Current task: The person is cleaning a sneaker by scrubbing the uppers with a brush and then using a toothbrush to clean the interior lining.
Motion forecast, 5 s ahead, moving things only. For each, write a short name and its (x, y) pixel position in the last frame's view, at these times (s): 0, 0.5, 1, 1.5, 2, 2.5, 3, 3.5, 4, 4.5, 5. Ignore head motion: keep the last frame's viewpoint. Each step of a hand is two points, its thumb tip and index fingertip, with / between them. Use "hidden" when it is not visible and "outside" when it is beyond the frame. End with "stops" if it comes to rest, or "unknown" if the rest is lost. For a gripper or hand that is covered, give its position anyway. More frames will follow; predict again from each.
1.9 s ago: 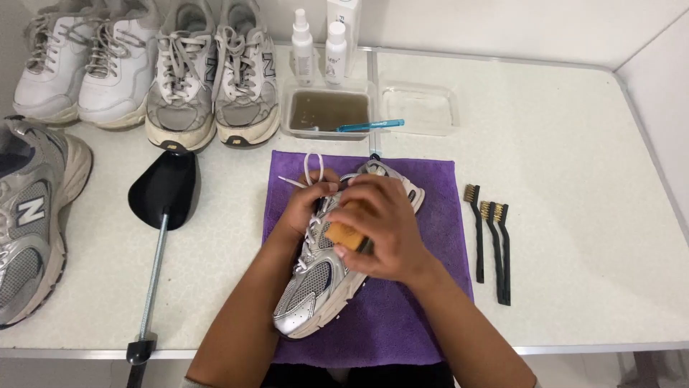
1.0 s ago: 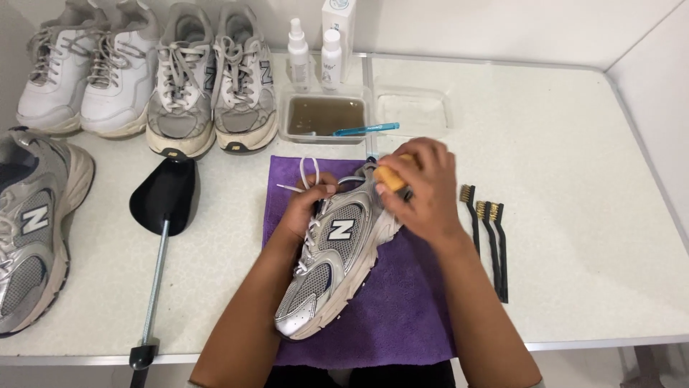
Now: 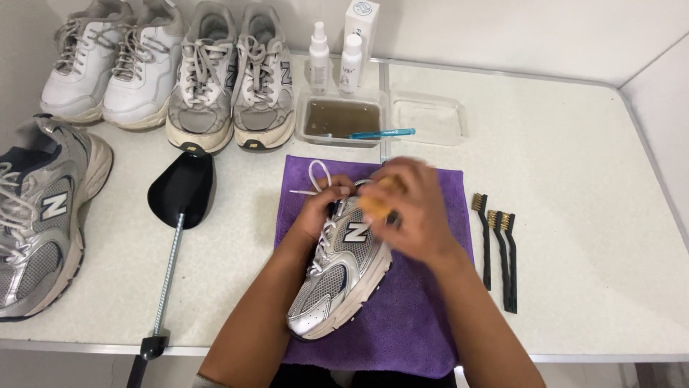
silver-grey New Balance sneaker: (349, 253) (350, 254) (345, 260) (344, 265) (351, 255) (357, 252) (359, 253) (364, 256) (369, 262) (385, 242) (436, 228)
wooden brush with blue bristles: (379, 202) (383, 206) (362, 215) (337, 212) (358, 197) (446, 172) (439, 180) (440, 180) (443, 182) (460, 178) (457, 198)
left hand: (349, 189)/(356, 187) (351, 192)/(356, 189) (340, 176)/(354, 189) (337, 171)/(356, 186) (343, 172)/(356, 182) (357, 195)/(362, 194) (365, 209)/(359, 202) (377, 213)/(381, 186) (414, 209)/(390, 194) (435, 193)/(403, 181) (445, 249)/(412, 218)
right hand: (367, 218)/(359, 194) (371, 218)/(361, 195) (348, 234)/(344, 203) (316, 230)/(314, 204) (344, 206)/(341, 188) (450, 167)/(449, 154) (444, 175)/(442, 160) (446, 176)/(443, 163) (450, 179)/(447, 166) (475, 177)/(465, 164) (459, 171)/(455, 165)

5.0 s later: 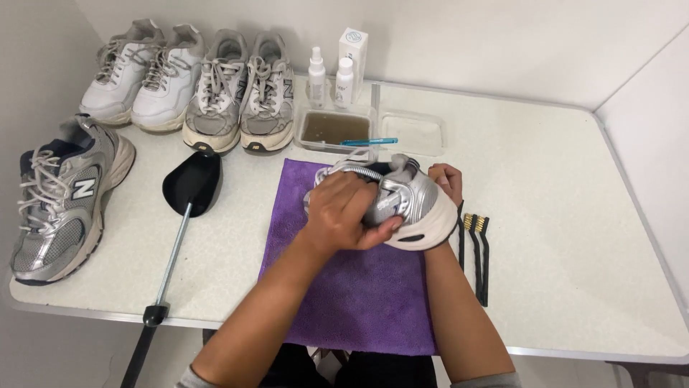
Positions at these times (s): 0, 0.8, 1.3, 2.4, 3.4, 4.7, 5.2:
silver-grey New Balance sneaker: (394, 203) (361, 183) (354, 189) (359, 204) (378, 219) (380, 231) (334, 190)
wooden brush with blue bristles: (423, 189) (391, 223) (377, 238) (380, 257) (442, 210) (425, 209) (371, 180)
left hand: (400, 219)/(376, 196) (360, 198)/(359, 200) (351, 210)/(351, 214) (339, 203)/(343, 209) (362, 211)/(363, 218) (341, 250)/(361, 220) (312, 169)/(324, 156)
right hand: (437, 176)/(433, 170) (355, 255)/(366, 216) (345, 276)/(347, 232) (339, 295)/(352, 249) (408, 226)/(434, 188) (470, 228)/(428, 193) (379, 182)/(376, 155)

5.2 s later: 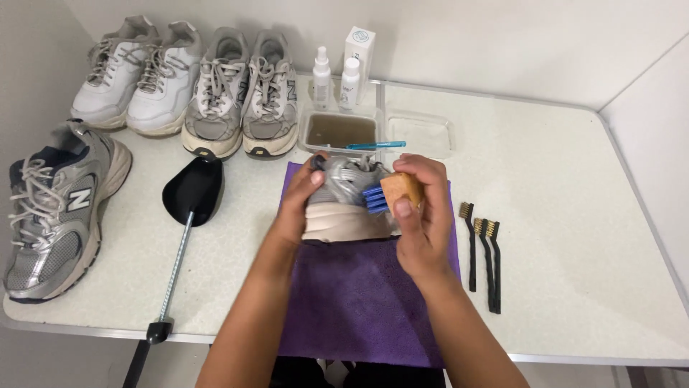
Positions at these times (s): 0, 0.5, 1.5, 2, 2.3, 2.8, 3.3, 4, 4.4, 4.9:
silver-grey New Balance sneaker: (347, 199) (346, 206) (370, 212) (362, 216) (380, 209) (396, 209) (379, 217) (387, 210) (360, 223) (394, 202)
wooden brush with blue bristles: (393, 194) (430, 194) (440, 198) (380, 208) (298, 250) (330, 228) (359, 198) (309, 230) (372, 189) (326, 211)
left hand: (325, 179)/(335, 164) (299, 199)/(298, 163) (308, 168)/(346, 190) (310, 184)/(348, 179) (309, 179)/(351, 177) (310, 178)/(348, 179) (306, 174)/(346, 179) (308, 177)/(334, 194) (304, 177)/(340, 193) (305, 179)/(334, 191)
right hand: (403, 197)/(397, 168) (444, 191)/(436, 176) (441, 198)/(449, 180) (369, 209)/(379, 192) (271, 275)/(270, 252) (310, 241)/(313, 215) (336, 210)/(344, 188) (285, 240)/(291, 220) (356, 196)/(359, 177) (304, 232)/(299, 211)

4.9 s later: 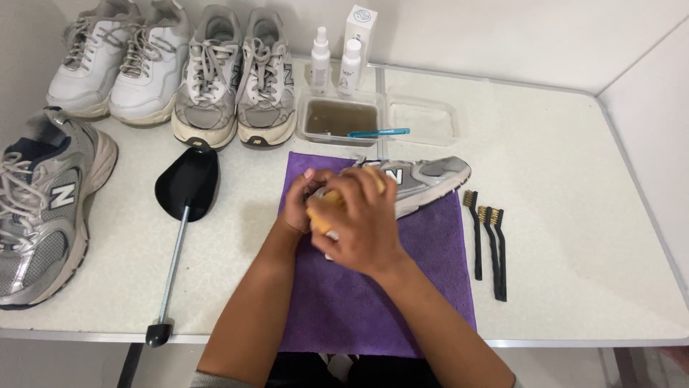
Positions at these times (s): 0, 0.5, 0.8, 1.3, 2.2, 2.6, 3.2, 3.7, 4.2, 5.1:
silver-grey New Balance sneaker: (401, 191) (390, 204) (379, 208) (404, 203) (407, 204) (372, 214) (403, 204) (383, 212) (381, 210) (369, 218)
wooden brush with blue bristles: (336, 203) (312, 223) (427, 178) (347, 221) (351, 223) (407, 192) (343, 222) (433, 162) (418, 165) (394, 182)
left hand: (308, 169)/(337, 181) (315, 166)/(341, 183) (312, 168)/(344, 188) (320, 172)/(342, 195) (324, 172)/(339, 197) (324, 176)/(340, 189) (328, 174)/(343, 195) (328, 175)/(344, 193) (329, 176)/(343, 187) (331, 181)/(347, 190)
right hand: (313, 225)/(307, 203) (288, 254)/(285, 233) (414, 187)/(417, 165) (329, 235)/(330, 214) (338, 235)/(334, 211) (394, 200)/(396, 178) (321, 243)/(316, 224) (423, 169)/(425, 152) (409, 176)/(407, 155) (382, 183)/(382, 173)

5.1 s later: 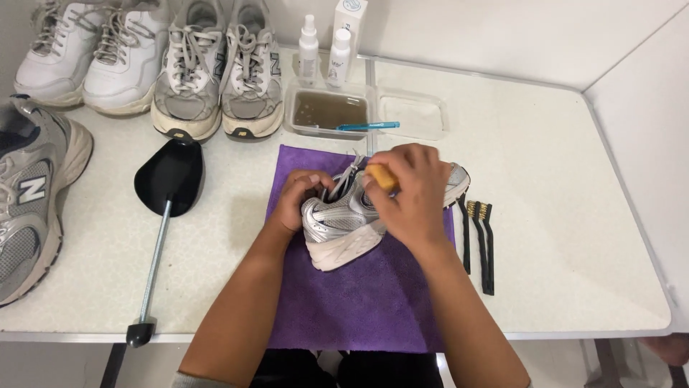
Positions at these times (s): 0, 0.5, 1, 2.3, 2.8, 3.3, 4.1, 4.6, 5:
silver-grey New Balance sneaker: (358, 213) (379, 205) (374, 203) (371, 196) (361, 200) (358, 198) (375, 198) (364, 199) (358, 198)
wooden brush with blue bristles: (383, 177) (462, 157) (444, 158) (424, 180) (413, 180) (412, 182) (538, 237) (526, 250) (518, 252)
left hand: (319, 175)/(336, 185) (319, 197)/(343, 168) (329, 172)/(333, 166) (335, 211)/(339, 164) (325, 217)/(333, 171) (323, 216)/(332, 169) (322, 214)/(332, 165) (309, 213)/(320, 166) (304, 214)/(315, 167)
right hand: (371, 178)/(371, 167) (460, 147)/(470, 139) (440, 147)/(448, 142) (426, 182)/(435, 158) (398, 174)/(411, 158) (399, 176)/(409, 158) (545, 234)/(563, 224) (536, 242)/(547, 241) (526, 243)/(538, 240)

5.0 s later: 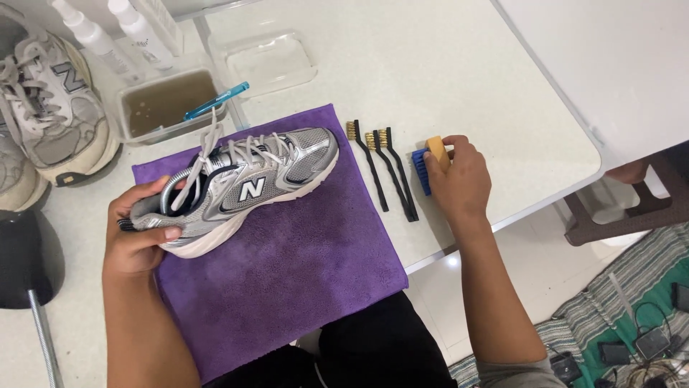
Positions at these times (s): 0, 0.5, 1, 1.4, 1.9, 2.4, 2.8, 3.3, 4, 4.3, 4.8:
silver-grey New Balance sneaker: (237, 189) (239, 189) (241, 189) (241, 190) (241, 193) (230, 199) (227, 202) (231, 201) stops
black-handled brass wire brush: (370, 163) (370, 163) (367, 159) (376, 169) (370, 174) (361, 181) stops
left hand: (178, 236)/(164, 181) (182, 235)/(169, 179) (185, 238)/(171, 180) (186, 238)/(172, 179) (187, 239)/(173, 179) (191, 210)/(183, 187) (175, 202)/(176, 185) (200, 189)/(199, 181) (196, 191)/(201, 174) (195, 190)/(202, 173) (205, 190)/(204, 185)
right hand: (431, 154)/(443, 144) (412, 162)/(439, 135) (373, 186)/(384, 180) (385, 191)/(391, 189) (312, 180)/(310, 159) (200, 184)/(195, 172) (219, 174)/(207, 179) (207, 183)/(210, 177) (214, 182)/(205, 180) (203, 167)/(202, 169) (214, 177)/(217, 175)

